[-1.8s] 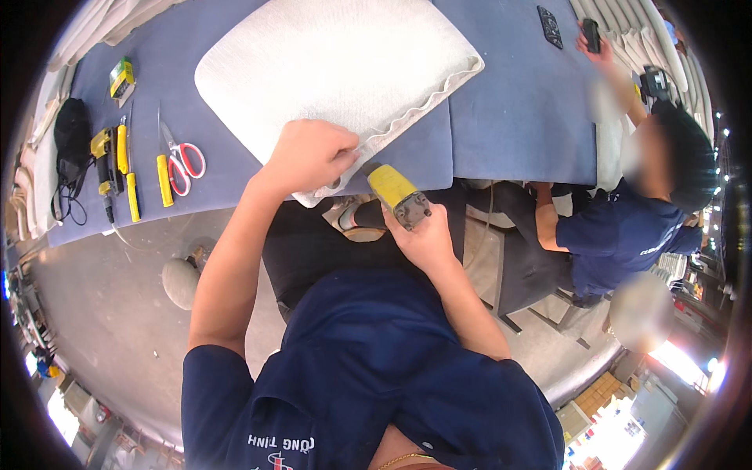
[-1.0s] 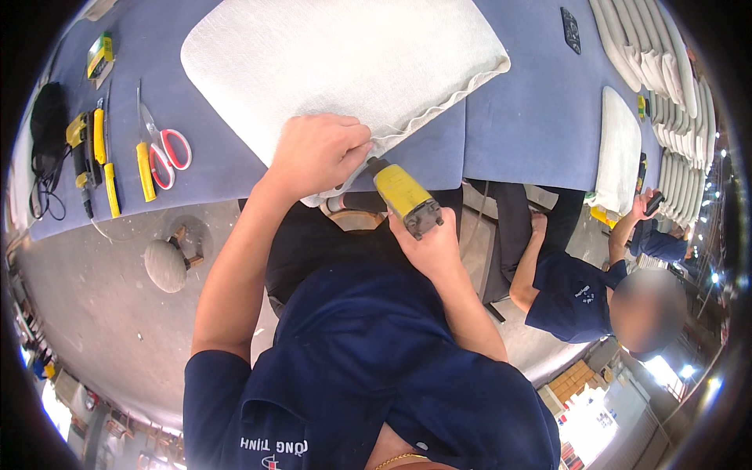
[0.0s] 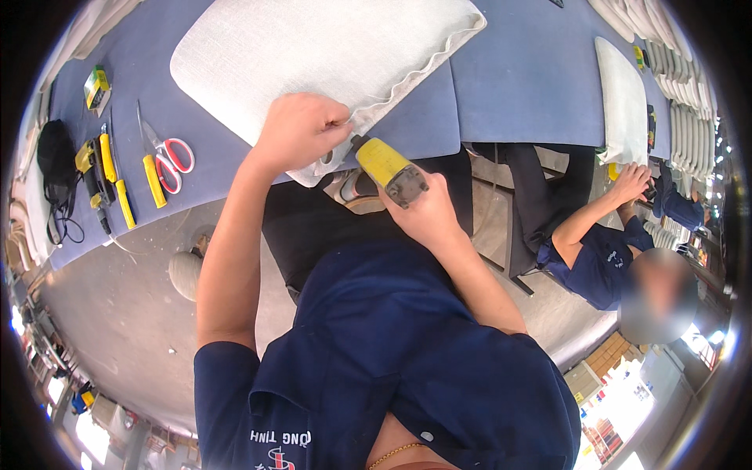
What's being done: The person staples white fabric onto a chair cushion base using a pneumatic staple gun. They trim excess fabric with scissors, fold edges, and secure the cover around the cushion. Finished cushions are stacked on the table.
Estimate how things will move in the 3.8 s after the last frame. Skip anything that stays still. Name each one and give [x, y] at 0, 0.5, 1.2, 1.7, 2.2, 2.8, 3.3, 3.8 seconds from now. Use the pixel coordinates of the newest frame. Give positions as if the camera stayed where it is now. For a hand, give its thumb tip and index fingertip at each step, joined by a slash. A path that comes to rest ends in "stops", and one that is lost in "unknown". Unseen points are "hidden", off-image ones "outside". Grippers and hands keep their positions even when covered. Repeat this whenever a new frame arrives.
white fabric-covered chair cushion: [320, 56] [322, 47] [318, 50] [316, 60] [316, 58] [315, 50] [327, 25] [328, 23]
yellow pneumatic staple gun: [388, 169] [395, 167] [388, 168] [376, 176] [377, 182] [381, 177] [414, 157] [420, 153]
left hand: [347, 127]/[321, 128] [345, 137]/[320, 137] [339, 137]/[317, 135] [332, 134]/[314, 133] [327, 138]/[304, 138] [336, 149]/[309, 147] [326, 139]/[304, 148] [323, 131]/[302, 147]
right hand: [380, 195]/[383, 171] [380, 189]/[385, 173] [374, 190]/[379, 173] [368, 199]/[370, 180] [366, 206]/[368, 186] [367, 197]/[368, 184] [406, 172]/[412, 161] [412, 168]/[416, 157]

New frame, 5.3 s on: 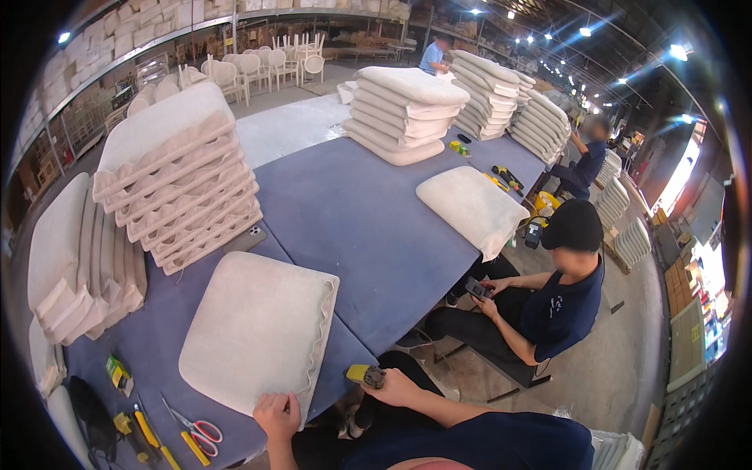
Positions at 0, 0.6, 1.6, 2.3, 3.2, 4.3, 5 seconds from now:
white fabric-covered chair cushion: [261, 333] [260, 333] [262, 334] [260, 334] [260, 335] [261, 331] [266, 362]
yellow pneumatic staple gun: [364, 376] [364, 376] [364, 377] [363, 377] [363, 377] [362, 379] [349, 412]
left hand: [291, 395]/[287, 409] [290, 395]/[286, 409] [289, 394]/[286, 408] [302, 404]/[289, 411] [305, 406]/[291, 410] [303, 397]/[290, 407] [300, 396]/[287, 405]
right hand: [363, 387]/[366, 381] [363, 387]/[365, 382] [362, 388]/[365, 382] [362, 389]/[365, 383] [363, 387]/[365, 381] [361, 391]/[366, 382] [351, 427]/[343, 414]

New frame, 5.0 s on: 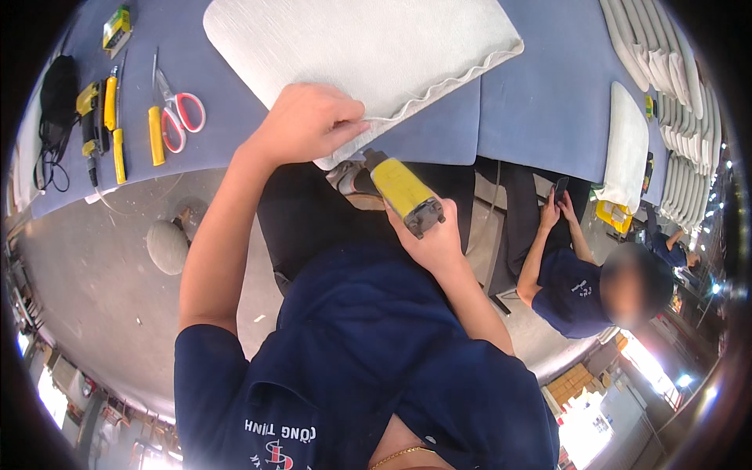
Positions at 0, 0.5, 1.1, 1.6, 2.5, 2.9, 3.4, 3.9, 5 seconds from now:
white fabric-covered chair cushion: [358, 49] [358, 59] [356, 62] [356, 62] [357, 61] [358, 77] [365, 47] outside [453, 45]
yellow pneumatic staple gun: [403, 193] [401, 192] [392, 179] [404, 182] [397, 185] [385, 186] [443, 187] [505, 140] [567, 154]
left hand: [363, 125]/[335, 124] [362, 121]/[333, 123] [367, 123]/[340, 124] [354, 127]/[330, 123] [356, 127]/[333, 123] [353, 129]/[327, 128] [292, 149]/[329, 114] [449, 98]/outside [301, 179]/[232, 75]
right hand: [387, 212]/[394, 188] [380, 211]/[385, 189] [369, 197]/[372, 183] [370, 200]/[372, 184] [362, 202]/[364, 190] [357, 204]/[359, 189] [437, 207]/[449, 191] [520, 165]/[528, 155] [629, 99]/[652, 60]

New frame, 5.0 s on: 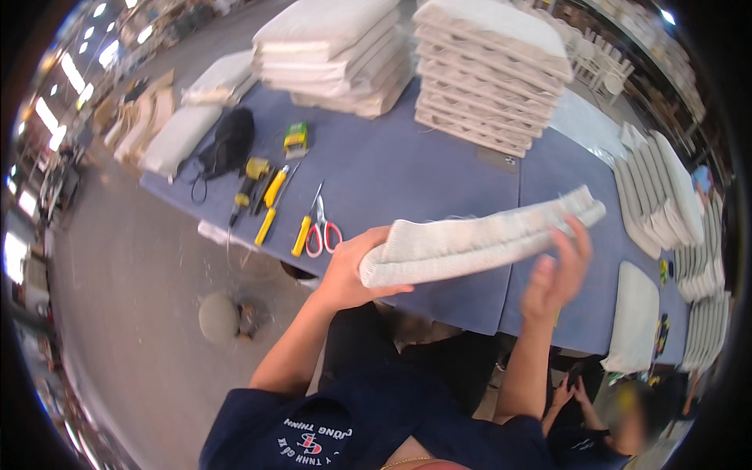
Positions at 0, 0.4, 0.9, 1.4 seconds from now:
white fabric-covered chair cushion: [476, 243] [442, 194] stops
yellow pneumatic staple gun: [551, 311] [569, 303] stops
yellow-handled screwdriver: [305, 226] [305, 226] [262, 182] [343, 75]
left hand: [405, 290]/[398, 232] [303, 233]/[291, 219] [283, 190]/[276, 182] [351, 78]/[336, 71]
right hand: [541, 251]/[555, 228] [451, 126]/[454, 143] [452, 117]/[454, 133] [448, 115]/[448, 130]

